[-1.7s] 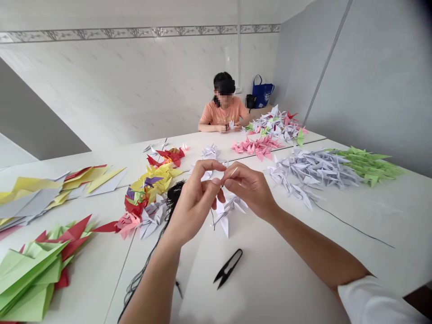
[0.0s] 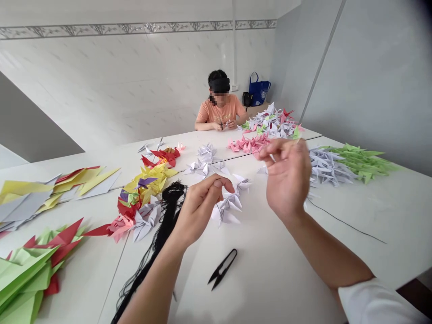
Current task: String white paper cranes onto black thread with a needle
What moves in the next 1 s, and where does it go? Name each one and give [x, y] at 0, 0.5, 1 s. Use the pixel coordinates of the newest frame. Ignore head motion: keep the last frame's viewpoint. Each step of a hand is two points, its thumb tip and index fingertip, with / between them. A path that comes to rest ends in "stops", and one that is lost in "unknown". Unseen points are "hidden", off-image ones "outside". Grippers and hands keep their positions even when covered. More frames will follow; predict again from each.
white paper cranes strung on black thread: [227, 206] [246, 204] [274, 187]
left hand: [222, 181]/[233, 195] [243, 208]/[238, 182] [275, 198]/[265, 177]
right hand: [281, 147]/[270, 163] [267, 204]/[276, 218] [349, 235]/[351, 248]

